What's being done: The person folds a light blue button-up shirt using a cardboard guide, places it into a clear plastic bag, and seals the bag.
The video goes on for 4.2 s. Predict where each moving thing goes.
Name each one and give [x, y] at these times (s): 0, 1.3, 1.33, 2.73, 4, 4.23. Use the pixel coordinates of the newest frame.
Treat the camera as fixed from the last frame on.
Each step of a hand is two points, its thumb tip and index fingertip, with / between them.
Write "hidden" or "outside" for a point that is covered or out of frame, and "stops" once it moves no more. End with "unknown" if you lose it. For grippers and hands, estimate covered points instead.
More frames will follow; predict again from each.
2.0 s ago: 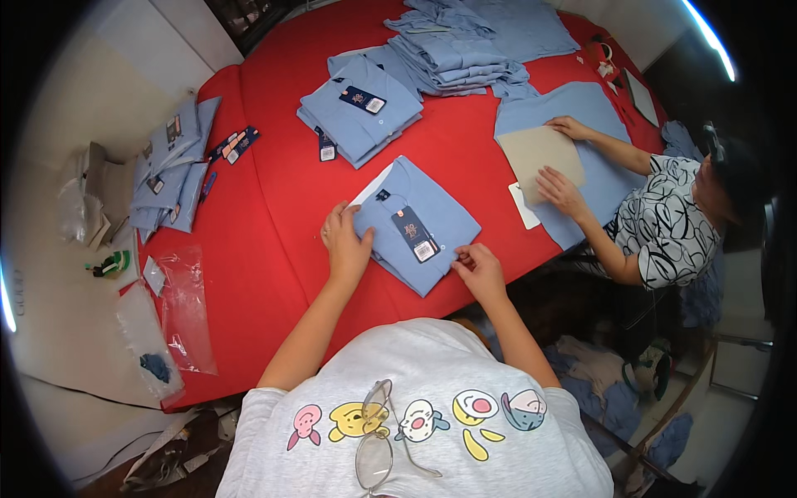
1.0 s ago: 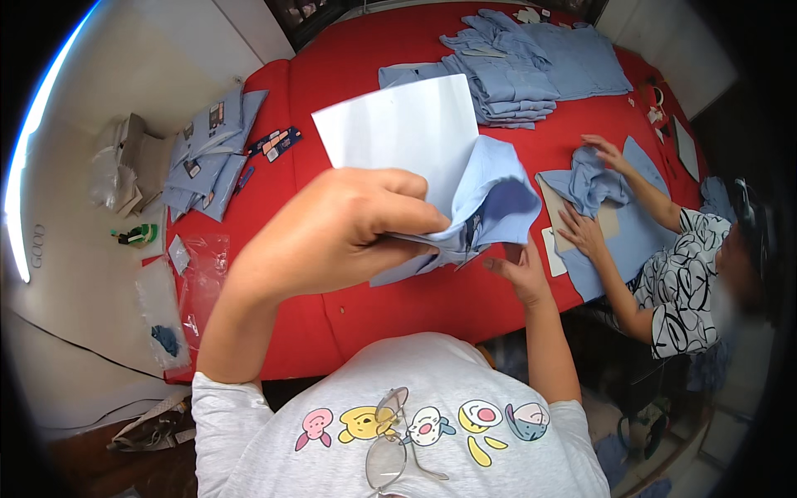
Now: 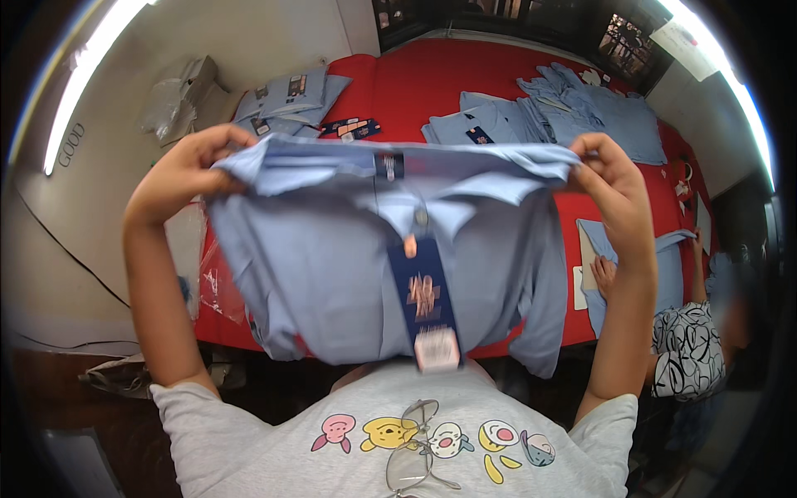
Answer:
light blue button-up shirt: [398, 243] [370, 268] stops
small piece of masking tape: hidden hidden hidden [194, 172] [205, 161] [207, 162]
left hand: [238, 190]/[255, 158] [223, 251]/[210, 244] [222, 258]/[207, 251] [232, 297]/[214, 282] stops
right hand: [587, 184]/[578, 166] [316, 207]/[320, 208] [307, 206]/[312, 207] [192, 174]/[195, 167] [200, 162]/[202, 154] [206, 160]/[204, 150]

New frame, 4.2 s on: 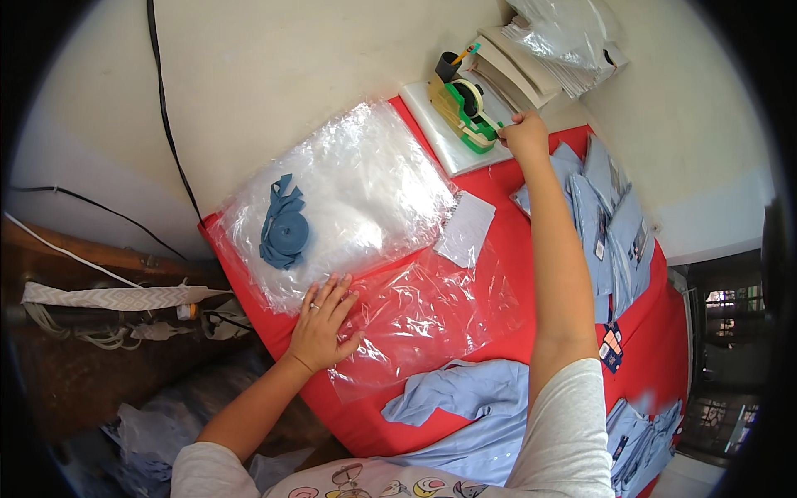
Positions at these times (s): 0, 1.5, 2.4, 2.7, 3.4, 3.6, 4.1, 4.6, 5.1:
small piece of masking tape: [498, 132] [504, 442] [513, 434] [492, 447] [492, 454] [488, 444] [488, 443] hidden hidden
left hand: [358, 333]/[353, 295] [346, 295]/[347, 267] [473, 457]/[500, 430] [484, 443]/[487, 435] [485, 442]/[482, 442] [483, 436]/[480, 434] [482, 437]/[478, 430] [481, 418]/[485, 403] [479, 401]/[482, 387]
right hand: [501, 130]/[512, 119] [491, 444]/[499, 445] [500, 439]/[508, 438] [497, 446]/[506, 445] [496, 457]/[511, 451] [489, 467]/[505, 461] [479, 469]/[491, 461] [472, 474]/[483, 469] [474, 482]/[466, 479]

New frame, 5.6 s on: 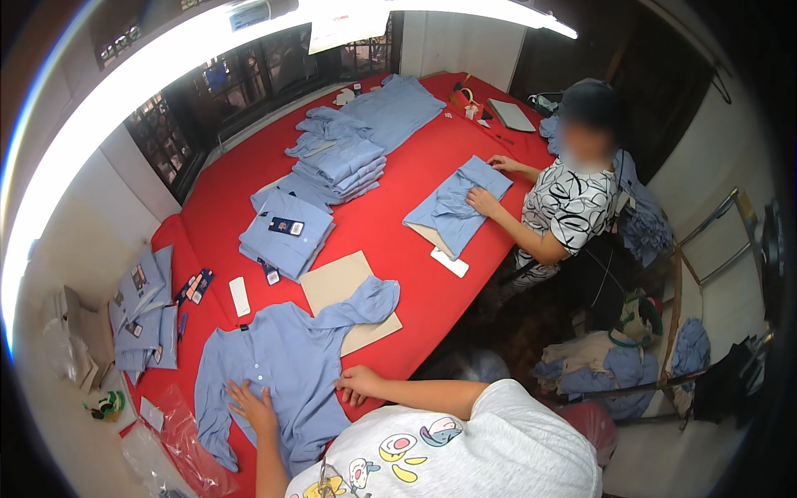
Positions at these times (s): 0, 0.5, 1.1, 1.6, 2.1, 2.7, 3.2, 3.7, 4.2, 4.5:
light blue button-up shirt: [281, 376] [281, 376] [281, 376] [281, 376] [269, 393] [181, 342] [290, 389] [290, 387] [264, 373] [238, 391]
small piece of masking tape: hidden hidden hidden [270, 387] hidden hidden [314, 402] [316, 405] [240, 376] [195, 352]
left hand: [270, 391]/[248, 383] [300, 405]/[269, 390] [297, 407]/[272, 388] [259, 410]/[242, 403] [239, 416]/[240, 404] [107, 382]/[101, 387] [254, 455]/[245, 446] [334, 444]/[299, 412] [249, 400]/[253, 384] [198, 402]/[202, 374]
right hand: [334, 382]/[341, 390] [334, 388]/[342, 396] [336, 384]/[343, 392] [357, 370]/[357, 376] [323, 363]/[319, 357] [340, 257]/[349, 254] [407, 379]/[404, 372] [375, 377]/[378, 373] [297, 341]/[289, 326] [314, 390]/[313, 383]

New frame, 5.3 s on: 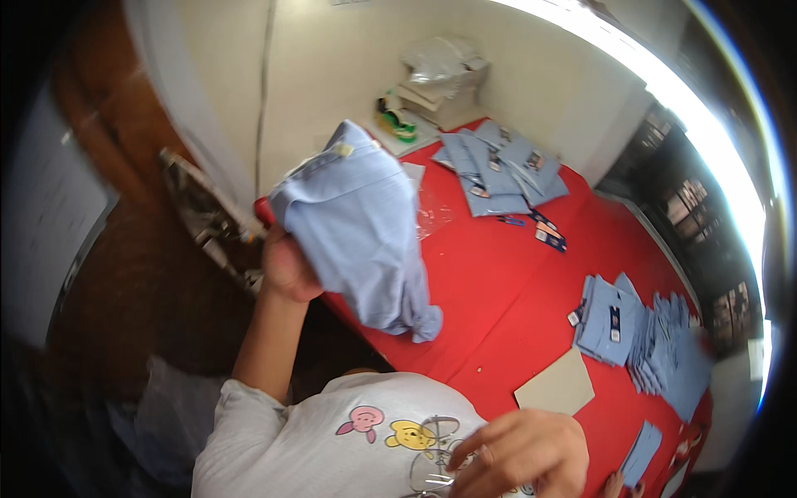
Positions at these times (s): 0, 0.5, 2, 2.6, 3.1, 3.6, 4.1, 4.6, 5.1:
light blue button-up shirt: [361, 230] [475, 325] [588, 228] stops
cardboard folding guide: [557, 391] [557, 391] [557, 391] [551, 395] [521, 393] [541, 412] [577, 413] [577, 413] [648, 425]
left hand: [275, 198]/[333, 178] [463, 371]/[491, 377] [438, 305]/[447, 285] [438, 302]/[447, 281] [440, 309]/[448, 296] [499, 398]/[501, 395] [443, 358]/[447, 361] [430, 341]/[430, 343] [413, 328]/[412, 330]
right hand: outside/[489, 490] [499, 351]/[487, 341] [575, 252]/[591, 247] [523, 413]/[553, 436] [504, 434]/[512, 430] [532, 458]/[540, 451] [554, 442]/[558, 439] [552, 445]/[558, 439] [624, 452]/[629, 449]

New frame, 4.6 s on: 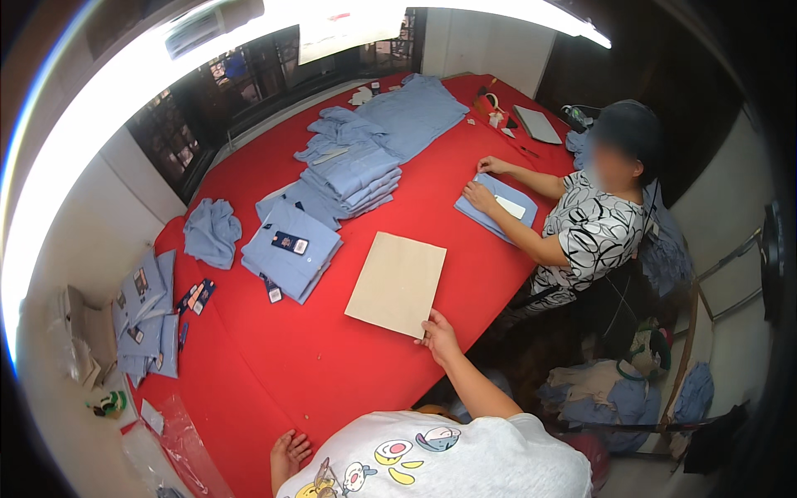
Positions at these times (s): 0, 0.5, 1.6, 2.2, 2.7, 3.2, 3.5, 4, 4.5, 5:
cardboard folding guide: [396, 284] [446, 184] [513, 146] stops
clear plastic bag: [193, 454] [193, 454] [193, 454] [193, 430] [391, 392] [382, 309] [351, 295] [381, 377] [419, 462] [355, 481]
light blue button-up shirt: [293, 249] [293, 249] [293, 249] [293, 249] [293, 249] [291, 246] [296, 246] [300, 329] [307, 421] [301, 424]
left hand: [286, 435]/[291, 432] [279, 440]/[283, 437] [265, 425]/[270, 420] [222, 442]/[218, 441] [303, 345]/[312, 341] [294, 276]/[301, 281] [295, 268]/[296, 278] [300, 358]/[297, 356] [303, 446]/[295, 441] [336, 445]/[337, 423]
right hand: [426, 318]/[423, 307] [468, 221]/[467, 211] [377, 341]/[374, 341] [290, 413]/[288, 403] [423, 351]/[412, 344] [358, 264]/[357, 260] [331, 239]/[333, 252] [344, 345]/[354, 356] [405, 444]/[406, 440] [342, 459]/[338, 452]

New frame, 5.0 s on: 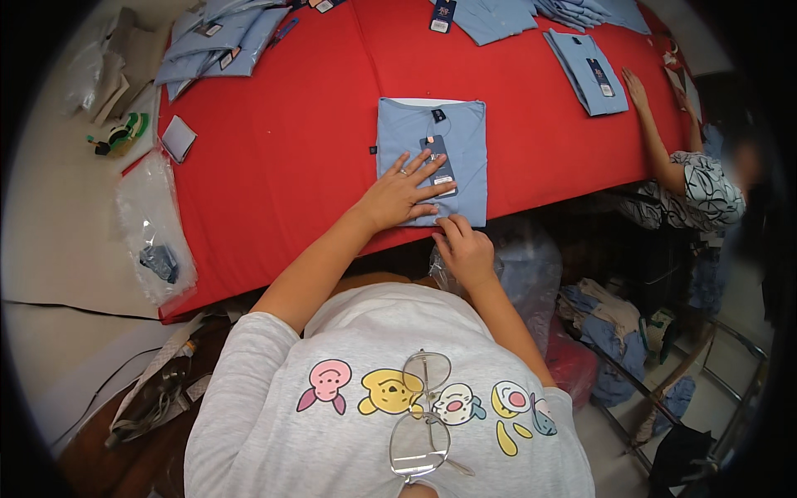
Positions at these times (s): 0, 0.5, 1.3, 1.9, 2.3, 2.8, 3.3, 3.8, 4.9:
clear plastic bag: [455, 268] [446, 276] [475, 286] [493, 255] [468, 216] [424, 236] [403, 290] [443, 277] [463, 261]
light blue button-up shirt: [431, 163] [430, 163] [430, 163] [430, 163] [430, 163] [430, 163] [435, 165] [449, 190] [438, 188]
left hand: [438, 215]/[453, 187] [435, 228]/[453, 186] [428, 112]/[440, 97] [425, 287]/[474, 226] [425, 181]/[427, 160] [408, 210]/[408, 180] [436, 134]/[425, 100] [448, 163]/[430, 128] [420, 262]/[415, 258]
right hand: [438, 235]/[441, 223] [442, 251]/[449, 237] [486, 277]/[487, 272] [532, 220]/[519, 213] [534, 204]/[525, 202] [478, 235]/[478, 207] [440, 299]/[427, 292] [477, 282]/[460, 280] [492, 213]/[489, 210]

